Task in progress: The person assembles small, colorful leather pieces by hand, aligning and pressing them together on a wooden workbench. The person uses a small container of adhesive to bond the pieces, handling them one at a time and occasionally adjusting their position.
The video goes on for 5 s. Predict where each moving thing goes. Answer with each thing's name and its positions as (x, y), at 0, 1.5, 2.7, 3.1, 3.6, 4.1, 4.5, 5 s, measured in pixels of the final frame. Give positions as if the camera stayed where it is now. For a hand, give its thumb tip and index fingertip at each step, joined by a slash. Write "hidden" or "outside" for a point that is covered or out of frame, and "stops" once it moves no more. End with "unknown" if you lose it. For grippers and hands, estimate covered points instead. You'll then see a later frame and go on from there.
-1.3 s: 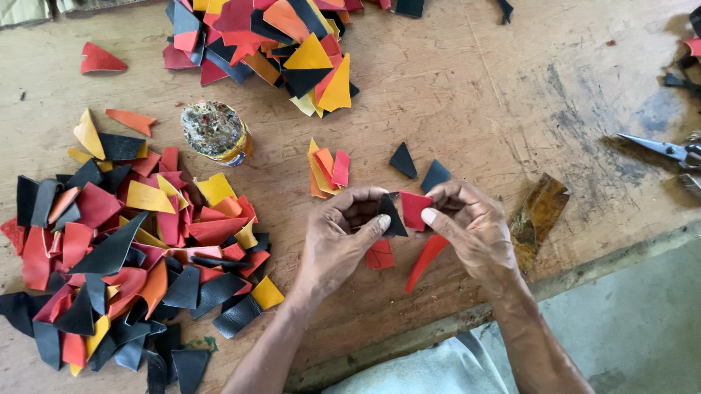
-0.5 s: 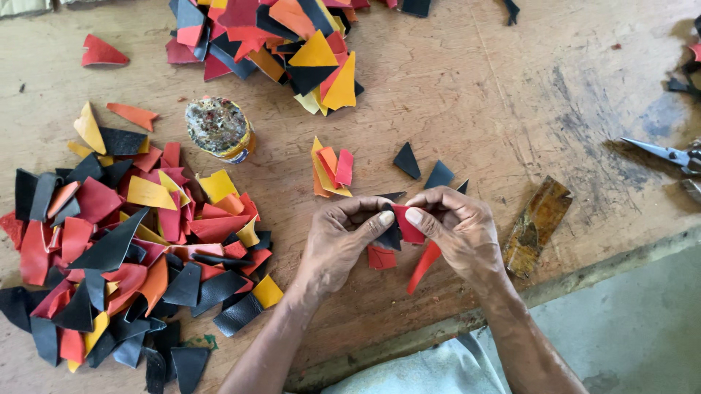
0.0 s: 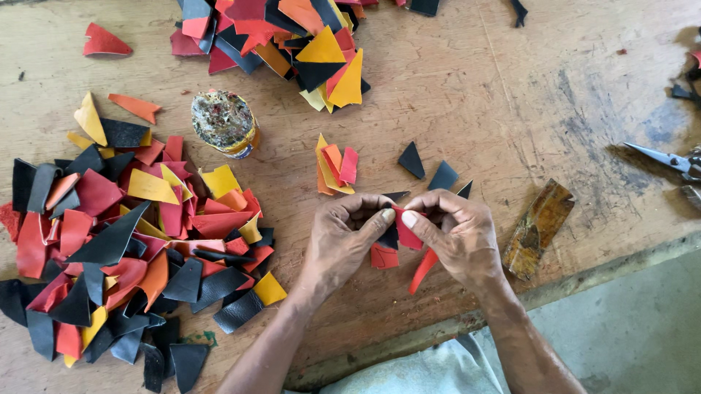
black triangular leather piece: (389, 233) (389, 213) (387, 203) (390, 207) (388, 202) (385, 227) (383, 238) (387, 208)
crimson four-sided leather piece: (407, 229) (410, 217) (411, 206) (412, 211) (410, 210) (403, 223) (400, 239) (408, 210)
left hand: (391, 213)/(395, 206) (389, 219)/(387, 184) (391, 221)/(390, 194) (392, 218)/(396, 209) (387, 212)/(392, 198) (384, 210)/(385, 202) (389, 213)/(388, 213) (389, 228)/(389, 201)
right hand: (408, 219)/(409, 212) (411, 218)/(407, 210) (406, 224)/(404, 210) (408, 219)/(402, 218) (411, 216)/(403, 217) (405, 217)/(397, 225) (398, 220)/(389, 225) (405, 223)/(397, 207)

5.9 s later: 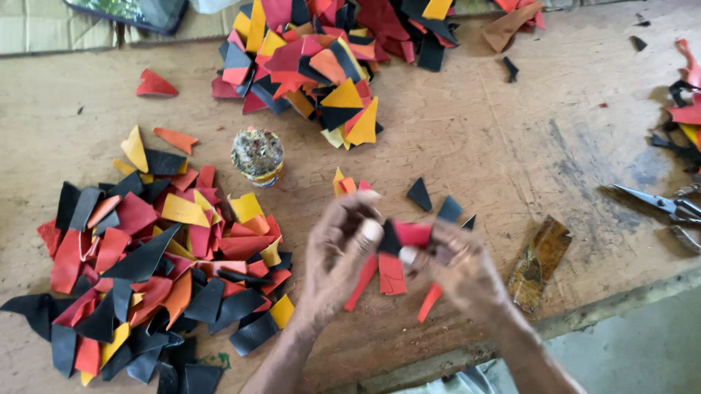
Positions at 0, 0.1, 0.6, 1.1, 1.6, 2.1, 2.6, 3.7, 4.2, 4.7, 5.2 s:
black triangular leather piece: (389, 238) (398, 228) (363, 97) stops
crimson four-sided leather piece: (413, 234) (420, 221) (367, 114) stops
narrow black leather triangle: (401, 227) (401, 227) (401, 227) (403, 213) (417, 219) (419, 220) (457, 196) (410, 197) (396, 193) (403, 199) (421, 239)
notched orange leather strip: hidden hidden hidden hidden hidden hidden hidden hidden hidden (339, 210) (364, 230)
small red-orange leather strip: (348, 186) (348, 186) (348, 186) (348, 186) (348, 186) (356, 188) (363, 190) hidden hidden (374, 210) (374, 210)
left hand: (373, 230)/(372, 208) (338, 210)/(340, 193) (345, 214)/(334, 189) (342, 248)/(361, 210) (356, 211)/(343, 176) (357, 210)/(369, 180) (357, 199)/(364, 180) (362, 211)/(359, 202) (358, 227)/(368, 209) (333, 211)/(329, 198) (361, 230)/(358, 213)
right hand: (405, 261)/(400, 239) (416, 241)/(413, 222) (404, 183)/(399, 166) (412, 228)/(415, 221) (426, 232)/(424, 207) (430, 229)/(426, 208) (462, 206)/(465, 191) (412, 202)/(406, 192) (399, 204)/(398, 202) (407, 207)/(409, 200) (432, 248)/(431, 232)

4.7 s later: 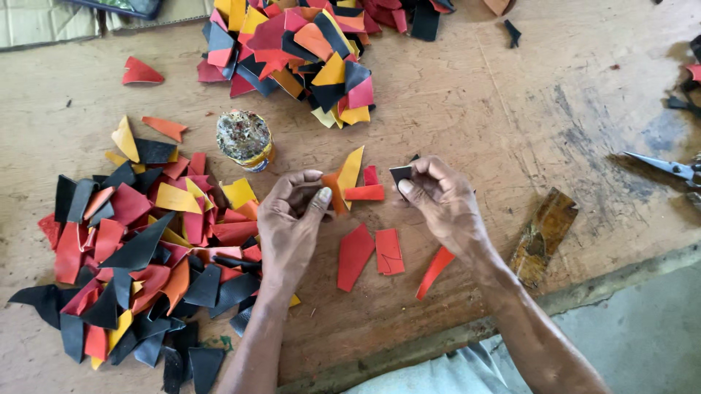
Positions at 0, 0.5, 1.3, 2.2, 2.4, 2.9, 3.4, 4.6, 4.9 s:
narrow black leather triangle: (401, 177) (422, 217) (481, 217) (477, 216) (476, 215) (468, 215) (386, 215) (430, 153) (400, 153)
orange triangular leather piece: (341, 175) (341, 175) (341, 175) (341, 175) (341, 175) (341, 175) (341, 175) (359, 197) (347, 187)
notched orange leather strip: (334, 193) (361, 210) (409, 211) (426, 218) stops
long pointed yellow leather piece: (350, 170) (350, 170) (350, 170) (361, 159) (364, 160) (351, 166) (369, 198) (389, 183) (389, 183)
left hand: (325, 193)/(320, 179) (354, 210)/(350, 193) (403, 214)/(400, 195) (356, 188)/(348, 159) (356, 183)/(351, 168) (334, 182)/(324, 178) (361, 204)/(354, 202) (370, 216)/(357, 181) (354, 210)/(341, 176)
right hand: (401, 185)/(403, 177) (430, 225)/(428, 210) (487, 226)/(489, 214) (485, 226)/(487, 214) (484, 224)/(485, 212) (473, 224)/(478, 211) (396, 218)/(384, 207) (437, 159)/(439, 152) (409, 156)/(410, 140)

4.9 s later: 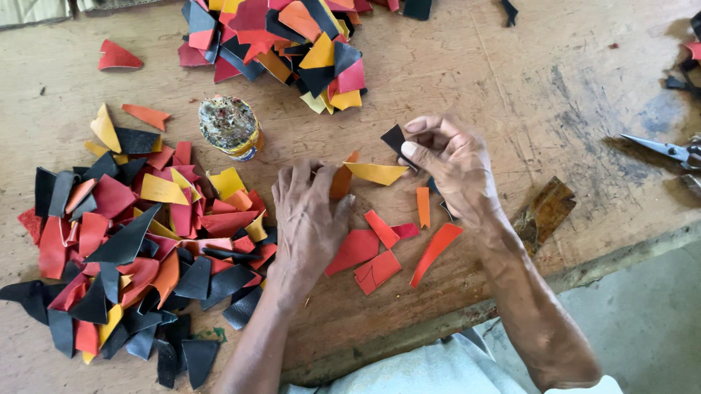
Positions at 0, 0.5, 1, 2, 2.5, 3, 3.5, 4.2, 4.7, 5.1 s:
narrow black leather triangle: (398, 143) (375, 175) (401, 175) (408, 183) (383, 174) (388, 172) (379, 183) stops
orange triangular leather piece: (342, 178) (320, 174) (325, 157) (321, 174) (333, 182) (342, 186) (360, 196) stops
long pointed yellow leather piece: (376, 173) (376, 173) (352, 184) (352, 164) stops
left hand: (349, 202)/(336, 168) (320, 185)/(308, 161) (336, 178)/(342, 174) (322, 187)/(314, 157) (331, 190)/(338, 159) (344, 188)/(345, 174) (354, 198)/(353, 172) stops
right hand: (406, 147)/(408, 131) (387, 183)/(381, 172) (411, 180)/(411, 163) (414, 192)/(415, 175) (390, 177)/(390, 166) (396, 180)/(397, 164) (391, 191)/(390, 173) (385, 192)/(385, 176) stops

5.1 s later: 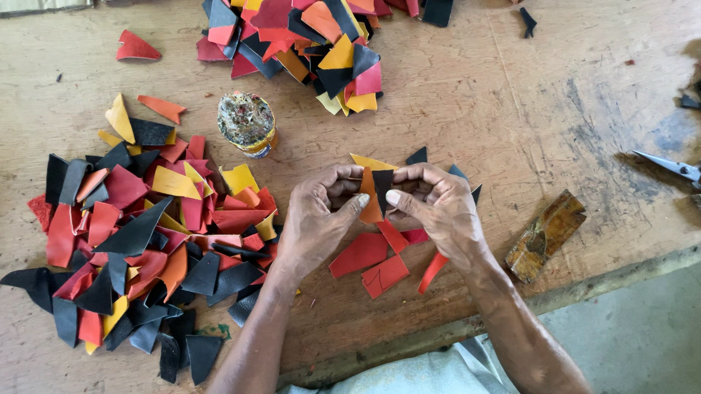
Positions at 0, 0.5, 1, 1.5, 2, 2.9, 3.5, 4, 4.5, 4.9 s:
narrow black leather triangle: (383, 186) (385, 183) (382, 185) (383, 186) (386, 183) (391, 172) (394, 177) (392, 175) (389, 181) (384, 187)
orange triangular leather piece: (370, 196) (371, 195) (367, 195) (366, 191) (367, 185) (366, 177) (370, 180) (370, 179) (370, 184) (367, 186)
left hand: (365, 199)/(367, 175) (369, 202)/(370, 170) (365, 200)/(367, 171) (370, 202)/(370, 167) (375, 205)/(371, 164) (377, 199)/(362, 157) (375, 203)/(358, 157) (373, 198)/(368, 164) stops

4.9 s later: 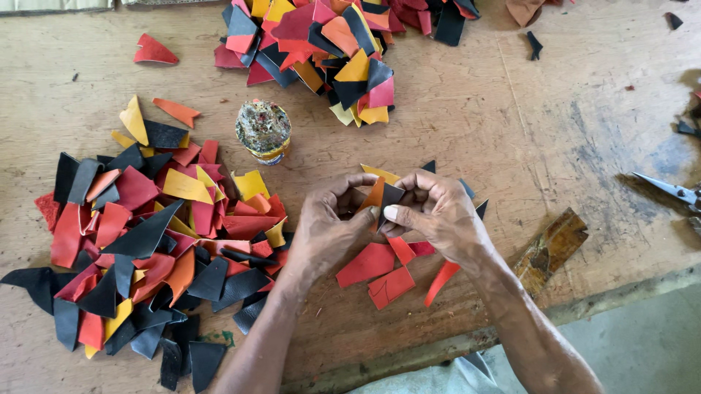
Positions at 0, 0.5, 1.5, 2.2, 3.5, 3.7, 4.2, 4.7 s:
narrow black leather triangle: (390, 199) (389, 201) (387, 201) (389, 199) (407, 194) (410, 193) (397, 193) (401, 212)
orange triangular leather piece: (373, 197) (372, 201) (370, 208) (373, 209) (381, 227) (395, 199) (384, 196) (383, 212)
left hand: (378, 209)/(378, 179) (376, 208)/(376, 181) (370, 204)/(371, 181) (375, 203)/(372, 179) (373, 203)/(376, 196) (389, 214)/(391, 175) (381, 216)/(386, 193) (399, 231)/(399, 217)
right hand: (390, 211)/(388, 194) (390, 211)/(386, 196) (390, 201)/(388, 195) (392, 198)/(389, 193) (389, 200)/(386, 199) (406, 178)/(402, 176) (399, 217)/(401, 214) (394, 232)/(396, 233)

